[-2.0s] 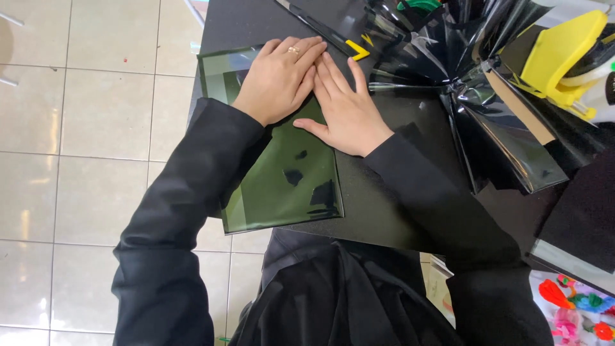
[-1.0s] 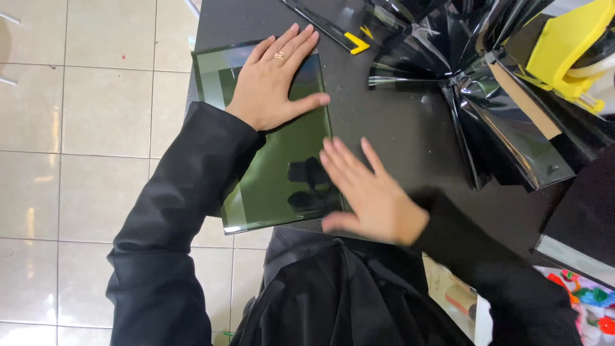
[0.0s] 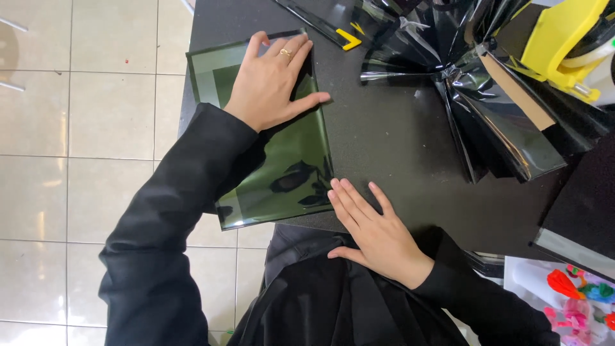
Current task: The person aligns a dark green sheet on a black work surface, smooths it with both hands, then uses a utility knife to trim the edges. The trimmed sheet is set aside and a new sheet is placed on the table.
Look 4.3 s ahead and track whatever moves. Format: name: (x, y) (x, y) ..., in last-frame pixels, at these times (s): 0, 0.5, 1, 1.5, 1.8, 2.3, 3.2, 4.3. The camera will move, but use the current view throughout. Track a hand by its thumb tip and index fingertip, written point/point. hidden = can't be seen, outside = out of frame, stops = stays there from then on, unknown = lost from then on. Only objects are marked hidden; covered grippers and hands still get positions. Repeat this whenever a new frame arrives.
black and yellow utility knife: (318, 22) (318, 22) (318, 22) (318, 22) (318, 22) (311, 17) (350, 86) (377, 154)
left hand: (329, 97)/(306, 39) (331, 90)/(303, 24) (324, 97)/(303, 25) (328, 125)/(313, 38) (329, 140)/(309, 43) (330, 138)/(310, 45) (330, 137)/(308, 43) (327, 107)/(286, 59)
right hand: (326, 254)/(329, 190) (327, 253)/(330, 191) (326, 252)/(330, 191) (326, 251)/(329, 191) (323, 256)/(330, 191) (314, 28)/(307, 16) (349, 111)/(344, 89) (381, 168)/(378, 152)

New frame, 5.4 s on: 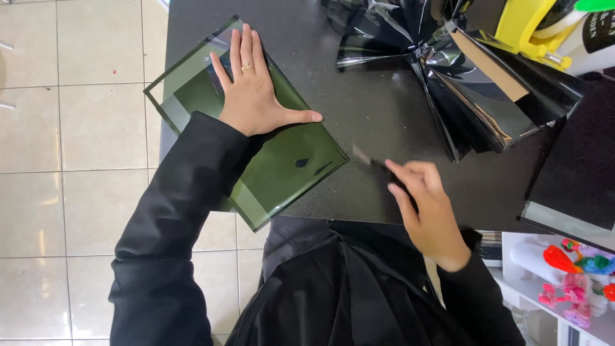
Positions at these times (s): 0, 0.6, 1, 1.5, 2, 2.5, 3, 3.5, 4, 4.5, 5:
black and yellow utility knife: (396, 179) (390, 191) (388, 191) (391, 184) (389, 183) (387, 182) (390, 181) (389, 182) (389, 183) (388, 183) (394, 182)
left hand: (322, 120)/(253, 33) (323, 119)/(254, 32) (323, 119)/(255, 32) (322, 119)/(255, 32) (323, 119)/(254, 32) (322, 117)/(262, 40) (322, 122)/(286, 77) (342, 156)/(285, 72) stops
right hand: (393, 188)/(388, 161) (388, 198)/(380, 184) (382, 196)/(375, 182) (378, 183)/(373, 171) (343, 176)/(341, 159) (341, 182)/(342, 160) (340, 181)/(342, 159) (339, 182)/(344, 158) (341, 184)/(345, 157) (387, 193)/(374, 179) (390, 192)/(378, 176)

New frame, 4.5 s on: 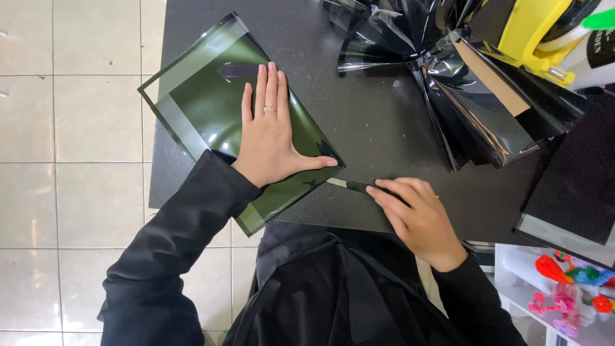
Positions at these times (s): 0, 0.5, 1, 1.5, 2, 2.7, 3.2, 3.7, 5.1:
black and yellow utility knife: (383, 192) (389, 191) (393, 189) (394, 186) (396, 177) (391, 162) (384, 158) (371, 142) (352, 117)
right hand: (381, 203)/(369, 188) (385, 201)/(373, 185) (396, 194)/(375, 182) (396, 191)/(376, 181) (398, 184)/(375, 173) (390, 169)/(368, 161) (384, 163)/(364, 155) (366, 149)/(350, 138) (329, 151)/(314, 140)

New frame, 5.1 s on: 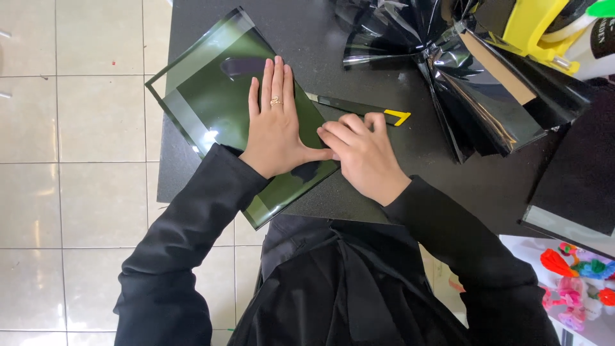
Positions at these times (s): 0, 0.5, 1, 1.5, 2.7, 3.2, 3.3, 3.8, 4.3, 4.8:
black and yellow utility knife: (358, 109) (358, 109) (358, 109) (358, 107) (355, 99) (345, 90) (345, 90) (345, 89) (338, 81) (339, 81)
left hand: (341, 153)/(287, 67) (314, 101)/(273, 47) (308, 109)/(251, 18) stops
right hand: (336, 142)/(321, 131) (345, 142)/(321, 132) (346, 145)/(321, 131) (340, 126)/(326, 108) (341, 98)/(323, 91) (329, 88)/(314, 81) (328, 87)/(314, 81) (328, 86)/(313, 81) (319, 78)/(306, 71) (317, 78)/(304, 72)

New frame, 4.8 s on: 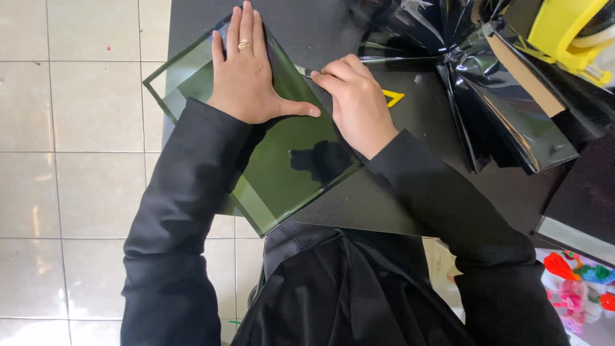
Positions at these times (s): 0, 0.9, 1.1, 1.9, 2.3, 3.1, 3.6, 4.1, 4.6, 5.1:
black and yellow utility knife: (349, 84) (342, 76) (343, 77) (340, 70) (341, 71) (330, 58) (316, 39) (311, 16) (327, 53) (324, 56)
right hand: (326, 82)/(313, 74) (323, 72)/(308, 64) (323, 73)/(309, 66) (320, 67)/(306, 61) (324, 67)/(308, 60) (312, 51)/(296, 46) (293, 29)/(284, 25) (302, 6)/outside (314, 46)/(300, 39) (309, 49)/(296, 45)

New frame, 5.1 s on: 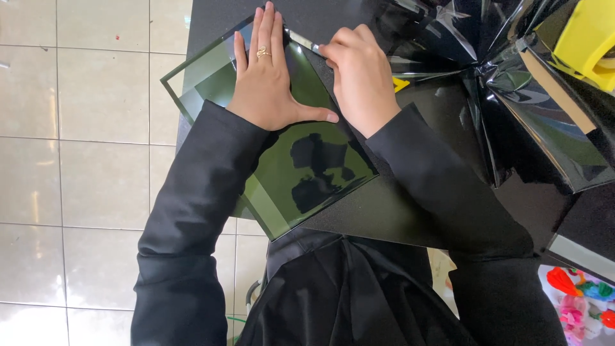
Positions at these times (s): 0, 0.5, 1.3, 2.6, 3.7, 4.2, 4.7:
black and yellow utility knife: (349, 61) (350, 60) (337, 42) (342, 48) (347, 51) (339, 46) (332, 34)
right hand: (335, 53)/(322, 48) (338, 52)/(325, 46) (317, 30)/(304, 28) (320, 38)/(306, 34) (334, 44)/(320, 39) (318, 35)/(305, 34) (308, 24)/(300, 24)

